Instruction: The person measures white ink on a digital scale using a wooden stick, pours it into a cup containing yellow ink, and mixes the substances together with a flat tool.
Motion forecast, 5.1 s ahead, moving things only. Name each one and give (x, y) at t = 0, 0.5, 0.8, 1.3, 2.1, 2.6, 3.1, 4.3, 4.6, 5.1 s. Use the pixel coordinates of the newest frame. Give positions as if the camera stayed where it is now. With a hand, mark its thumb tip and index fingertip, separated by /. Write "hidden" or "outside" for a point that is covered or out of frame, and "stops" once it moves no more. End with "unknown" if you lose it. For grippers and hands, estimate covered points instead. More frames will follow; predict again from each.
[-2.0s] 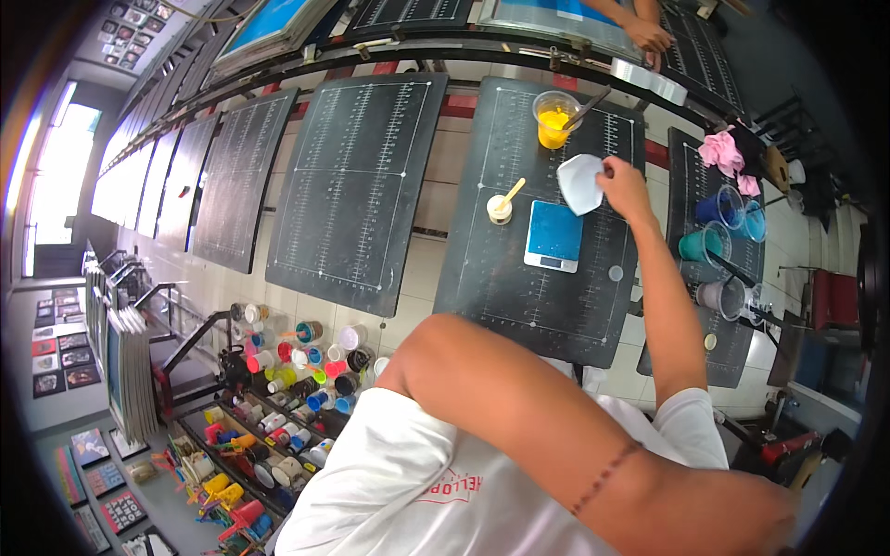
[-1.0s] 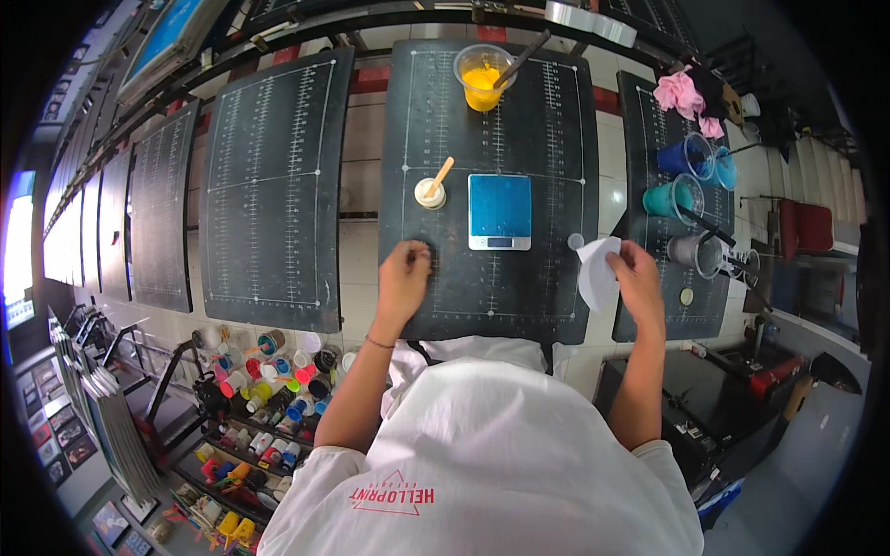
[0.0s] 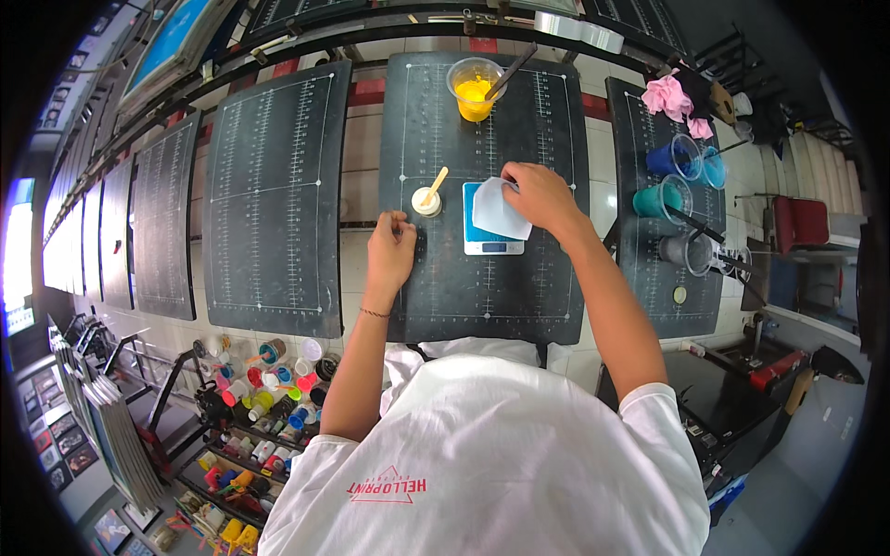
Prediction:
white weighing paper: (498, 208) (525, 201) (552, 216) (580, 247) (583, 260) (579, 262) (581, 254) (489, 209) stops
left hand: (410, 226)/(406, 218) (452, 257)/(450, 249) (472, 238)/(486, 209) (471, 245)/(482, 213) (504, 286)/(514, 247) (492, 282)/(514, 243) (472, 273)/(479, 254) (579, 523)/(585, 483) (447, 333)/(453, 316) (429, 222)/(409, 190)
right hand: (506, 186)/(508, 179) (539, 179)/(540, 172) (565, 193)/(568, 189) (592, 223)/(594, 218) (595, 236)/(596, 232) (593, 237)/(594, 232) (594, 230)/(596, 223) (488, 187)/(490, 154) (525, 178)/(534, 143) (556, 210)/(558, 193)

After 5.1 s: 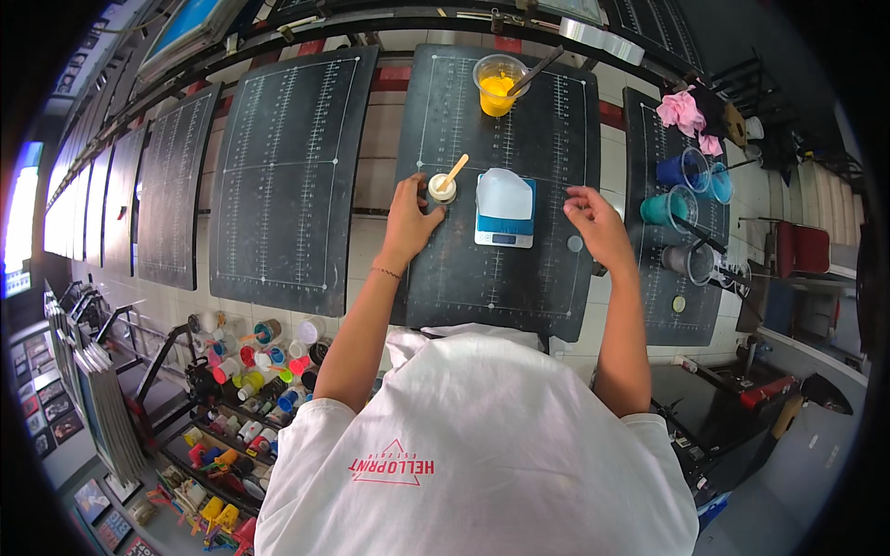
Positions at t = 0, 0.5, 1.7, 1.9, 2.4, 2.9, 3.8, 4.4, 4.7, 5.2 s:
small jar of white ink: (441, 190) (432, 190) (454, 219) (456, 217) (462, 213) (461, 205) (443, 204) (448, 207) (458, 211) (458, 212)
wooden stick: (455, 171) (446, 170) (471, 222) (485, 218) (508, 208) (522, 192) (523, 184) (528, 190) (487, 201) (495, 205)
left hand: (442, 209)/(424, 176) (448, 202)/(433, 177) (460, 235)/(453, 203) (460, 235)/(454, 202) (468, 229)/(460, 197) (468, 221)/(457, 192) (454, 217)/(439, 193) (459, 219)/(444, 194) (465, 224)/(454, 196) (465, 225)/(456, 197)
right hand: (567, 207)/(569, 192) (554, 216)/(555, 201) (490, 209)/(489, 206) (504, 202)/(493, 205) (531, 191)/(516, 197) (554, 181)/(536, 186) (537, 188)/(535, 184) (555, 185)/(539, 186) (496, 201)/(493, 197) (510, 190)/(497, 199)

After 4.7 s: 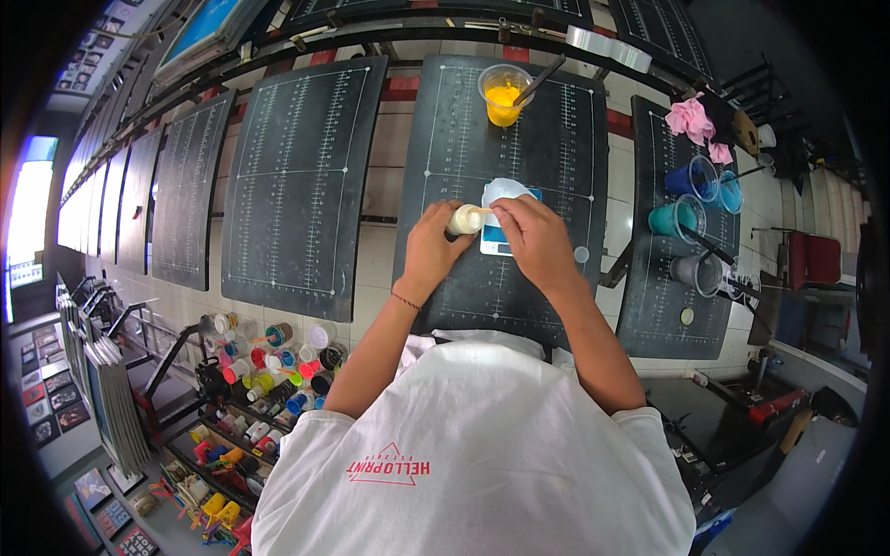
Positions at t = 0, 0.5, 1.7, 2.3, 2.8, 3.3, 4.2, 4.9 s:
wooden stick: (484, 211) (496, 214) (532, 197) (509, 212) (494, 223) (515, 214) (533, 199) (528, 203)
right hand: (500, 211)/(498, 207) (515, 200)/(503, 209) (549, 199)/(546, 196) (540, 204)/(529, 204) (513, 211)/(503, 214) (539, 202)/(525, 208) (554, 202)/(549, 198) (555, 199)/(542, 200)

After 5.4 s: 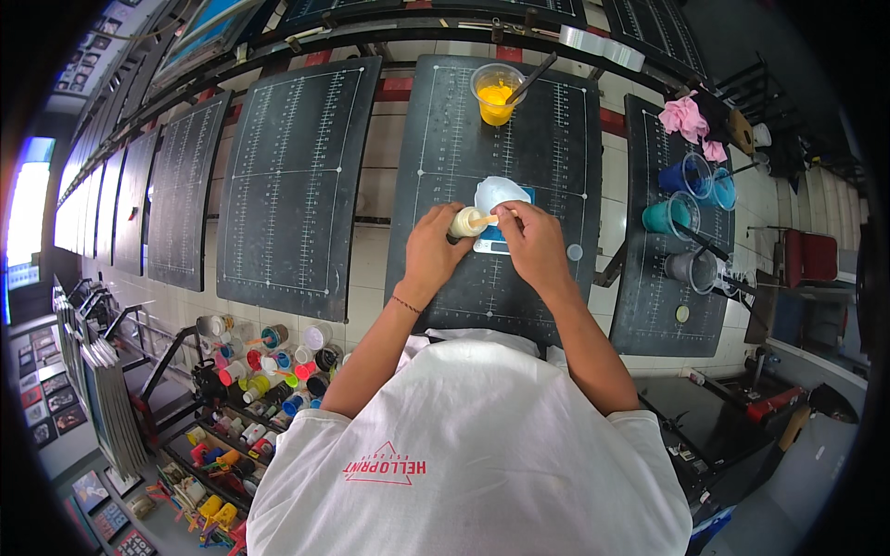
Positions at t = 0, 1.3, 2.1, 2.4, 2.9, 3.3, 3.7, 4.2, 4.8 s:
small jar of white ink: (466, 222) (452, 217) (452, 219) (453, 218) (455, 222) (460, 227) (441, 211) (437, 200) (437, 200)
wooden stick: (487, 220) (522, 193) (529, 193) (526, 192) (517, 204) (474, 219) (448, 193) (440, 183) (440, 183)
left hand: (472, 237)/(463, 208) (461, 230)/(444, 205) (461, 232)/(445, 208) (462, 232)/(445, 207) (464, 234)/(449, 210) (471, 240)/(459, 213) (456, 221)/(437, 200) (430, 221)/(412, 195) (505, 124)/(500, 86)
right hand: (502, 210)/(497, 210) (535, 198)/(534, 194) (554, 191)/(543, 191) (556, 189)/(544, 190) (545, 198)/(534, 198) (481, 214)/(481, 198) (548, 207)/(551, 197) (538, 205)/(540, 194) (556, 223)/(558, 212)

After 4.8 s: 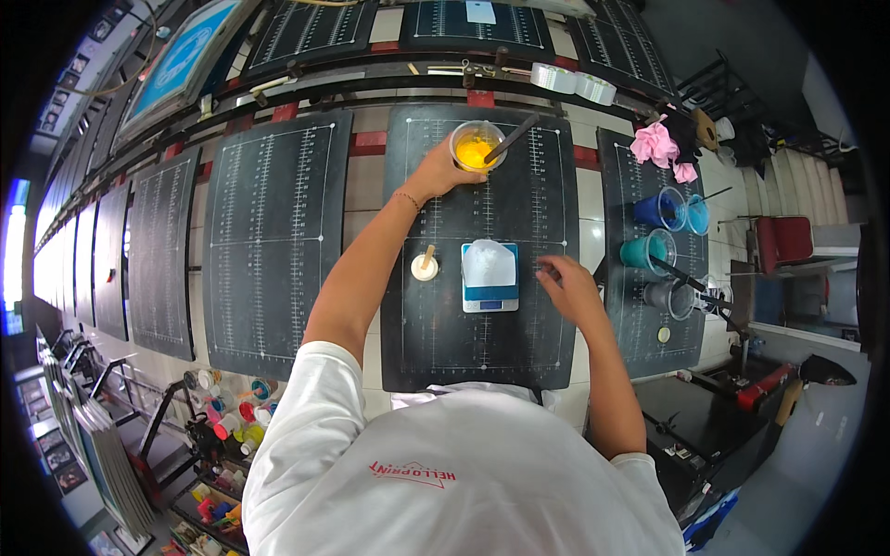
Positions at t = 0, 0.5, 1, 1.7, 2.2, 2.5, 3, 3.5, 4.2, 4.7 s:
white weighing paper: (489, 263) (489, 263) (487, 263) (491, 255) (529, 243) (580, 229) (568, 233) (550, 228) (548, 226) (547, 237)
clear cup of yellow ink: (476, 149) (403, 119) (332, 333) (382, 350) (444, 343) (486, 302) (524, 265) (520, 258) (523, 249) (529, 253)
dark flat mixing spatula: (510, 139) (419, 66) (313, 290) (391, 309) (469, 306) (506, 262) hidden hidden hidden hidden
left hand: (483, 177)/(475, 136) (432, 136)/(406, 101) (359, 331)/(319, 301) (416, 357)/(384, 316) (468, 352)/(443, 299) (504, 310)/(474, 266) (536, 276)/(506, 232) (535, 264)/(509, 226) (538, 260)/(509, 213) (541, 258)/(512, 215)
right hand: (539, 275)/(540, 262) (525, 261)/(525, 245) (489, 241)/(480, 228) (505, 233)/(502, 226) (547, 230)/(545, 228) (600, 221)/(599, 221) (600, 208)/(602, 200) (580, 192)/(579, 184) (584, 196)/(578, 180) (576, 207)/(565, 178)

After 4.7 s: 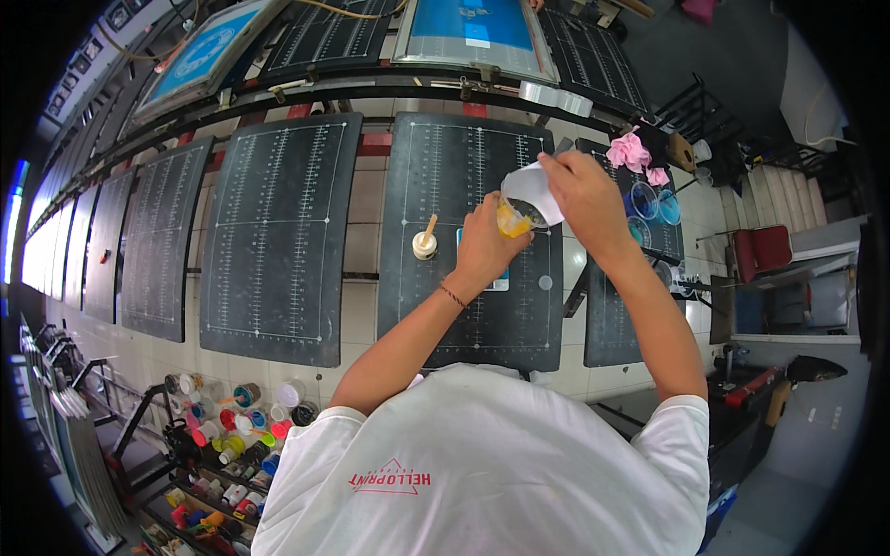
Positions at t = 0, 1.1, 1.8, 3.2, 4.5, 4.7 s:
white weighing paper: (534, 190) (554, 188) (490, 197) stops
clear cup of yellow ink: (519, 214) (525, 214) (451, 296) (517, 275) (492, 253) (490, 253)
dark flat mixing spatula: hidden hidden (477, 258) (567, 277) (559, 251) (548, 266)
left hand: (528, 237)/(501, 200) (533, 238)/(508, 199) (472, 324)/(449, 279) (490, 252)/(518, 248) (473, 232)/(501, 230) (474, 232)/(499, 230)
right hand: (557, 179)/(546, 154) (577, 177)/(572, 155) (510, 191)/(510, 187) (562, 289)/(556, 272) (542, 260)/(545, 251) (537, 264)/(539, 254)

